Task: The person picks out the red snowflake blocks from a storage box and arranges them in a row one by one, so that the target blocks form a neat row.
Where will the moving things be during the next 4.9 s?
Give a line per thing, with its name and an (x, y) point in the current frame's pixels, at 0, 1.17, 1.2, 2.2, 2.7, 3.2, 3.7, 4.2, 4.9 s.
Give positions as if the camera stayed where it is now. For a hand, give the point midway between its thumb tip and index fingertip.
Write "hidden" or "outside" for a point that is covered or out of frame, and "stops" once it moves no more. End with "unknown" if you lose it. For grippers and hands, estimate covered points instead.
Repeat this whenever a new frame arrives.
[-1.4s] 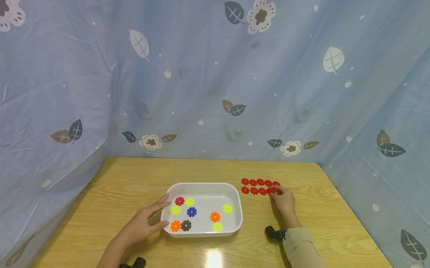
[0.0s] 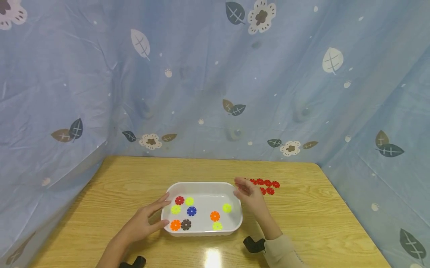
red snowflake block: (179, 200) (179, 200) (179, 200) (179, 201) (178, 203) (179, 202) (181, 199) (206, 193) (246, 188)
right hand: (236, 186) (179, 196) (179, 196) (179, 201) (178, 207) (178, 205) (181, 199) (208, 193) (248, 189)

